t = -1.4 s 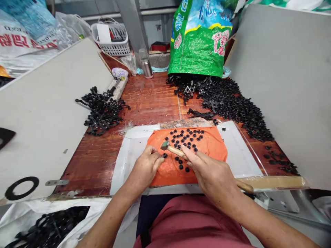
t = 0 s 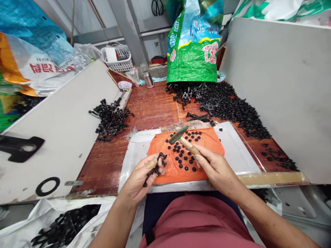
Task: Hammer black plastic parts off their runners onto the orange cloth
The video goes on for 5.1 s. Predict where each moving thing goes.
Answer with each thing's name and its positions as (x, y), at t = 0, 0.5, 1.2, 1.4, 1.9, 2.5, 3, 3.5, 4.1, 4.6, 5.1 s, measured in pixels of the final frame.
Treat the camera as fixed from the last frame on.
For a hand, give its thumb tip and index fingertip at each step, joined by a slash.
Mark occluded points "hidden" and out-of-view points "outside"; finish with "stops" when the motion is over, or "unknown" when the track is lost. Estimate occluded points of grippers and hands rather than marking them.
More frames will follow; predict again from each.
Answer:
wooden-handled hammer with green head: (194, 151) (172, 169) (179, 161) (212, 148) (219, 150) (219, 151) (198, 150) (195, 152) (206, 141) (221, 148) (234, 154)
black plastic runner with parts: (156, 168) (159, 164) (169, 180) (159, 156) (164, 153) (164, 152) (164, 152) (163, 153) (155, 148) (157, 151) hidden
left hand: (159, 158)/(160, 166) (153, 150)/(162, 153) (167, 169)/(169, 178) (160, 150)/(159, 159) (163, 147)/(159, 156) (163, 148)/(159, 157) (163, 146)/(161, 156) (163, 147)/(161, 157) (155, 140)/(156, 149) (164, 145)/(159, 148) (95, 94)/(96, 100)
right hand: (196, 156)/(188, 144) (169, 177)/(166, 176) (175, 170)/(171, 170) (207, 154)/(202, 147) (219, 155)/(214, 148) (220, 155)/(215, 147) (191, 150)/(182, 138) (191, 152)/(179, 139) (208, 146)/(202, 131) unknown

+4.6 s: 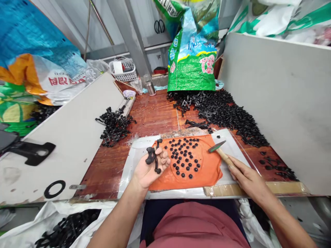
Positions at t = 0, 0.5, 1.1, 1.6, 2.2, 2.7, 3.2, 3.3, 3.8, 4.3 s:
wooden-handled hammer with green head: (217, 156) (231, 162) (230, 163) (229, 160) (230, 161) (229, 162) (229, 164) (229, 166) (212, 184) (211, 191)
black plastic runner with parts: (195, 124) (195, 124) (196, 121) (181, 121) (168, 174) (174, 179) (174, 180) stops
left hand: (162, 151)/(157, 154) (102, 105)/(102, 109) (194, 122)/(193, 121) (183, 121)/(181, 125) (167, 169)/(163, 181) (173, 174)/(167, 186) (173, 175)/(165, 185) (174, 175)/(165, 185) (174, 175)/(167, 187) (174, 176)/(169, 186)

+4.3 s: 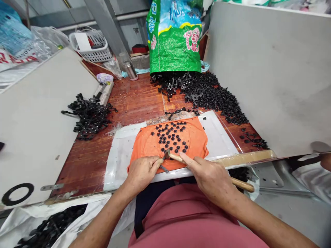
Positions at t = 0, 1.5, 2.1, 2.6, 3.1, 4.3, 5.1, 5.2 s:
wooden-handled hammer with green head: (198, 167) (201, 156) (190, 156) (196, 149) (198, 151) (190, 151) (178, 148) (168, 158)
black plastic runner with parts: (162, 165) (157, 149) (155, 147) (153, 147) (156, 148) (156, 148) (146, 152) (148, 155)
left hand: (162, 160)/(158, 170) (156, 151)/(156, 151) (157, 150)/(157, 152) (154, 150)/(156, 151) (157, 151)/(157, 154) (158, 151)/(158, 152) (151, 144)/(155, 143) (154, 146)/(155, 142)
right hand: (195, 168)/(180, 153) (196, 156)/(185, 144) (186, 154)/(172, 142) (194, 152)/(185, 136) (195, 154)/(186, 139) (188, 152)/(174, 138) (176, 154)/(171, 151) (169, 165)/(166, 163)

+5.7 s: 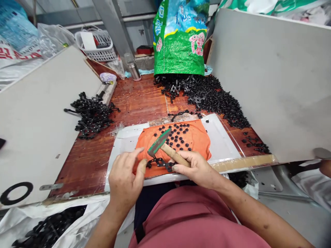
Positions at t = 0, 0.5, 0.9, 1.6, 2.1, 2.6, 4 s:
wooden-handled hammer with green head: (175, 156) (185, 158) (195, 152) (209, 151) (208, 152) (204, 159) (198, 162)
black plastic runner with parts: (160, 163) (180, 180) (163, 169) (163, 162) stops
left hand: (148, 159)/(148, 150) (171, 180)/(182, 168) (163, 164)/(167, 158) (160, 150)/(163, 153) (162, 152)/(166, 153) (163, 150)/(165, 152) (162, 149)/(162, 151)
right hand: (172, 168)/(176, 170) (181, 168)/(176, 164) (187, 160)/(184, 156) (204, 156)/(200, 152) (203, 157)/(200, 154) (200, 161)/(190, 146) (197, 163)/(184, 148)

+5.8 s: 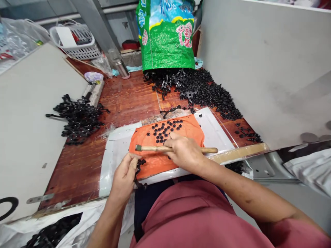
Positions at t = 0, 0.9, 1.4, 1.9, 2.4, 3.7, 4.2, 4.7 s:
wooden-handled hammer with green head: (172, 149) (243, 140) (224, 149) (214, 158) (200, 161) (194, 161) (217, 153) (231, 144)
right hand: (167, 151)/(167, 154) (231, 136)/(233, 133) (217, 148)/(213, 139) (210, 159)/(200, 146) (196, 164)/(185, 150) (193, 166)/(184, 150) (214, 154)/(206, 151) (226, 143)/(223, 140)

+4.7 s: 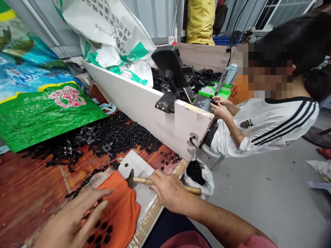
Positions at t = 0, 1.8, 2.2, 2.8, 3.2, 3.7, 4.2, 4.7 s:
wooden-handled hammer with green head: (158, 184) (171, 162) (167, 162) (161, 162) (157, 162) (65, 222) outside (125, 187)
black plastic runner with parts: (89, 178) (89, 178) (89, 178) (86, 179) (80, 177) (48, 233) outside outside
left hand: (106, 206)/(109, 197) (154, 160)/(160, 157) (150, 146)/(153, 145) (79, 180)/(82, 181) (73, 184)/(78, 178) outside outside outside
right hand: (152, 188)/(151, 183) (168, 165)/(166, 166) (165, 167)/(165, 165) unknown

